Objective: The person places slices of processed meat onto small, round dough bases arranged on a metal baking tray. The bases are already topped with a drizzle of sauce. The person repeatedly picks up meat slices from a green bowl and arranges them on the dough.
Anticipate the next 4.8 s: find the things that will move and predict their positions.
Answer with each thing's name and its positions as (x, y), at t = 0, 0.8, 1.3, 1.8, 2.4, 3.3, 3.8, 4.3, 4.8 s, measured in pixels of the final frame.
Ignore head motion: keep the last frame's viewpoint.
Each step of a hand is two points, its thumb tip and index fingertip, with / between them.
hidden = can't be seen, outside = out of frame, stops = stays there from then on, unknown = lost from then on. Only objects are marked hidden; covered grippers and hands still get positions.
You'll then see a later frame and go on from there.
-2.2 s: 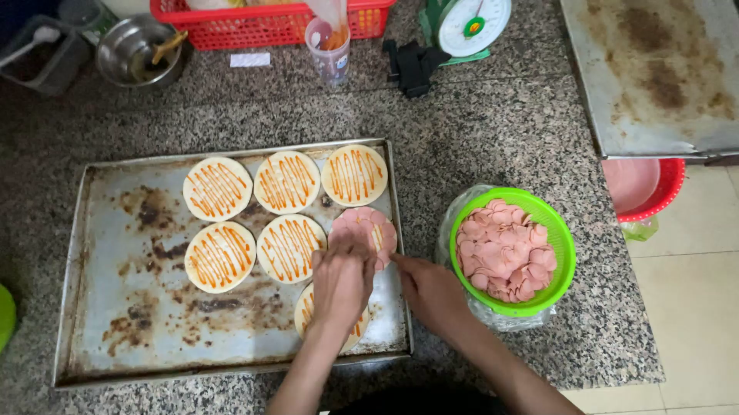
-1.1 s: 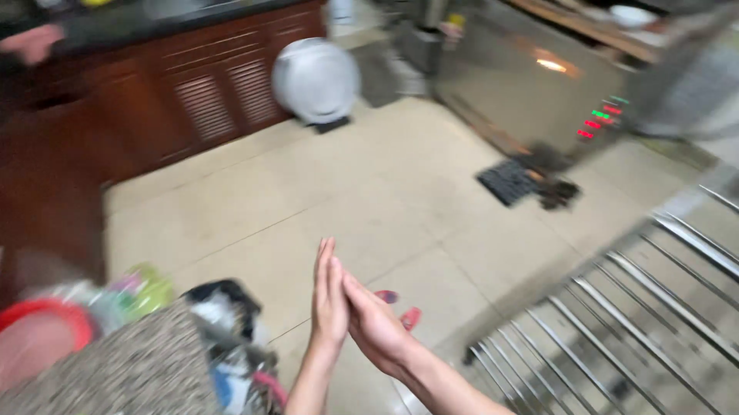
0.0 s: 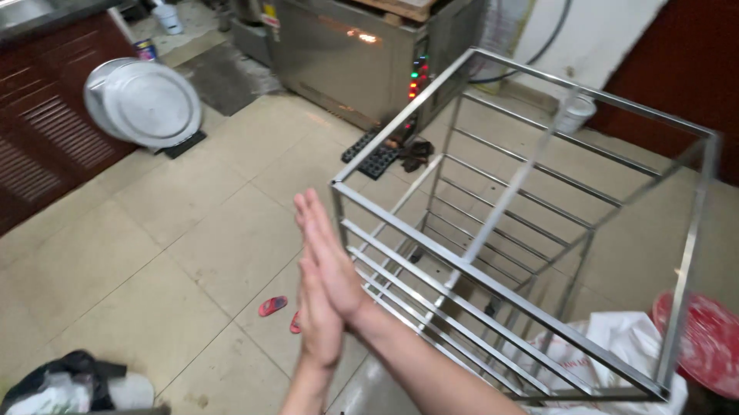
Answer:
left hand: (316, 262)/(318, 222) outside outside outside outside outside outside outside outside
right hand: (311, 224)/(310, 191) outside outside outside outside outside outside outside outside

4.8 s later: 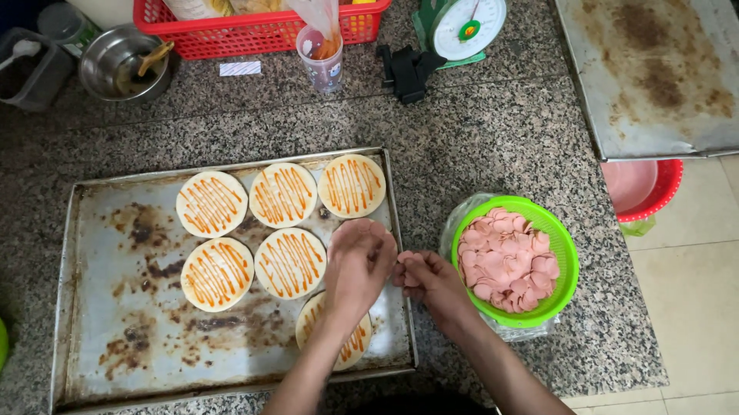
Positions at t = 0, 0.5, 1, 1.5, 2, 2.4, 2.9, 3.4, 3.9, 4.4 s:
handful of pink meat slices: (408, 269) (412, 275) (411, 278) (405, 279) (411, 284) (413, 284) (398, 280) (395, 301) (391, 298) (396, 309)
left hand: (394, 249)/(386, 251) (370, 248)/(372, 245) (376, 251)/(367, 250) (394, 267)/(387, 268) (384, 264)/(376, 271) (379, 263)/(370, 275) (385, 298)/(383, 279) (378, 320)/(375, 323) (310, 308)/(306, 318) (330, 299)/(326, 300)
right hand: (407, 260)/(403, 258) (413, 261)/(401, 261) (409, 269)/(402, 267) (404, 268)/(395, 266) (409, 277)/(403, 266) (410, 268)/(404, 275) (400, 275)/(395, 273) (396, 292)/(388, 295) (386, 297)/(385, 291) (390, 305)/(390, 302)

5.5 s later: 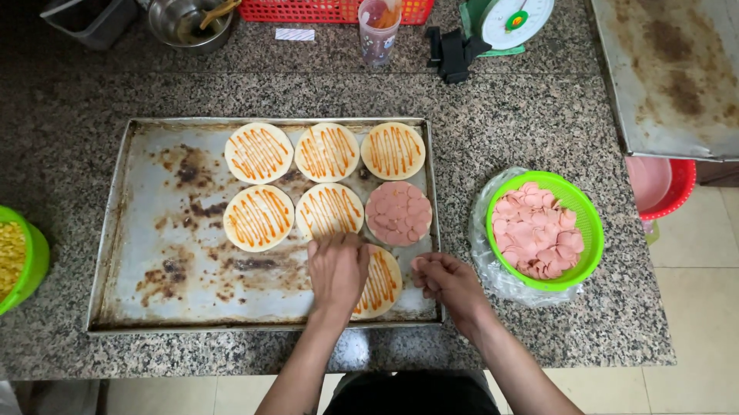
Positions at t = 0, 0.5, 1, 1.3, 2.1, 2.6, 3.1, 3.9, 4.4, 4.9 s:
handful of pink meat slices: (419, 270) (402, 276) (414, 278) (422, 278) (407, 271) (403, 272) (401, 276) (411, 281) stops
left hand: (368, 251)/(359, 253) (397, 275)/(397, 270) (377, 271)/(375, 274) (364, 264)/(361, 268) (367, 258)/(359, 268) (395, 275)/(400, 268) (377, 280)/(372, 280) (368, 276)/(362, 281) (366, 275)/(359, 276) (397, 276)/(390, 274)
right hand: (419, 261)/(413, 260) (397, 263)/(391, 267) (414, 270)/(406, 261) (423, 265)/(410, 263) (412, 264)/(408, 261) (403, 268)/(397, 258) (402, 274)/(394, 263) (410, 281)/(406, 268) (408, 282)/(405, 267) (418, 265)/(402, 264)

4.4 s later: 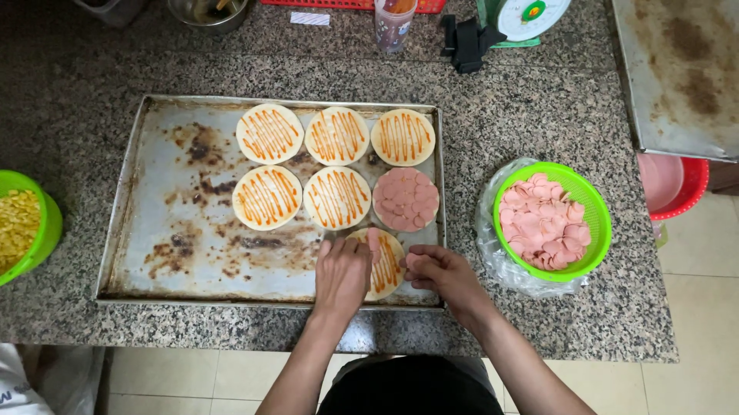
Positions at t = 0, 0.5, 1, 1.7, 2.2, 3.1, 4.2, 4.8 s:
left hand: (370, 257)/(363, 258) (402, 256)/(394, 255) (405, 265)/(402, 259) (372, 273)/(375, 270) (375, 273)/(375, 271) (377, 262)/(376, 262) (372, 267)/(365, 269) (396, 264)/(389, 261)
right hand: (412, 265)/(410, 251) (423, 248)/(406, 248) (414, 252)/(401, 246) (417, 255)/(411, 250) (415, 262)/(410, 253) (417, 264)/(405, 257) (412, 267)/(407, 257) (405, 264)/(399, 259)

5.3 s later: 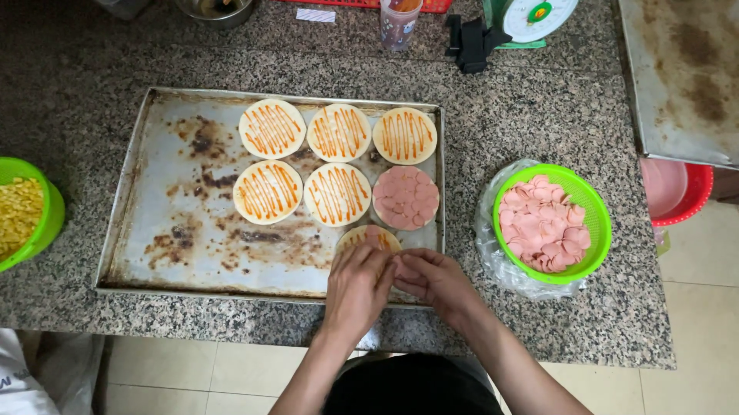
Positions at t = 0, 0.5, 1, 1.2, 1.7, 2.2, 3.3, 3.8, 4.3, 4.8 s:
handful of pink meat slices: (402, 267) (416, 263) (409, 266) (409, 263) (403, 266) (398, 275) (409, 270) (394, 267) (399, 239) (406, 233)
round pink meat slice: hidden (352, 274) (366, 282) (369, 285) hidden hidden hidden hidden (370, 275) (370, 275)
round pink meat slice: hidden hidden hidden hidden (400, 262) (394, 274) (369, 286) stops
round pink meat slice: hidden hidden hidden hidden hidden hidden hidden (389, 265) (332, 236) (357, 230)
left hand: (397, 266)/(391, 261) (353, 265)/(356, 260) (363, 285)/(367, 286) (368, 285)/(364, 284) (378, 273)/(380, 264) (390, 270)/(386, 272) (367, 278)/(361, 282) (385, 266)/(386, 256) (337, 232)/(335, 235) (359, 227)/(351, 233)
right hand: (405, 257)/(396, 256) (412, 258)/(417, 255) (408, 267)/(406, 256) (408, 265)/(405, 257) (410, 260)/(397, 256) (400, 270)/(391, 266) (408, 262)/(400, 262) (394, 262)/(384, 258) (397, 240)/(393, 229) (399, 232)/(396, 220)

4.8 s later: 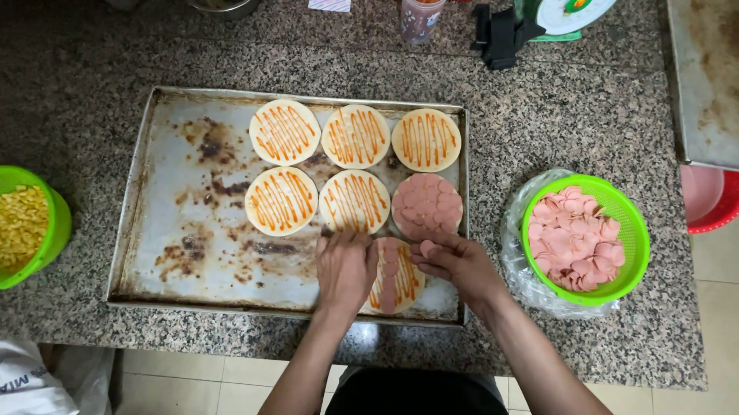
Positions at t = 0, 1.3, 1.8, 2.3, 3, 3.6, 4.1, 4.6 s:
handful of pink meat slices: (428, 250) (414, 267) (421, 266) (419, 265) (427, 267) (405, 263) (403, 262) (412, 263)
left hand: (379, 244)/(370, 249) (407, 267)/(407, 263) (419, 270)/(413, 266) (382, 261)/(382, 259) (365, 255)/(359, 260) (401, 267)/(396, 260) (346, 265)/(342, 270) (359, 270)/(351, 275)
right hand: (422, 250)/(417, 235) (410, 252)/(401, 260) (421, 246)/(412, 253) (419, 251)/(405, 259) (420, 258)/(422, 247) (407, 259)/(402, 252) (407, 264)/(401, 248) (409, 259)/(405, 256)

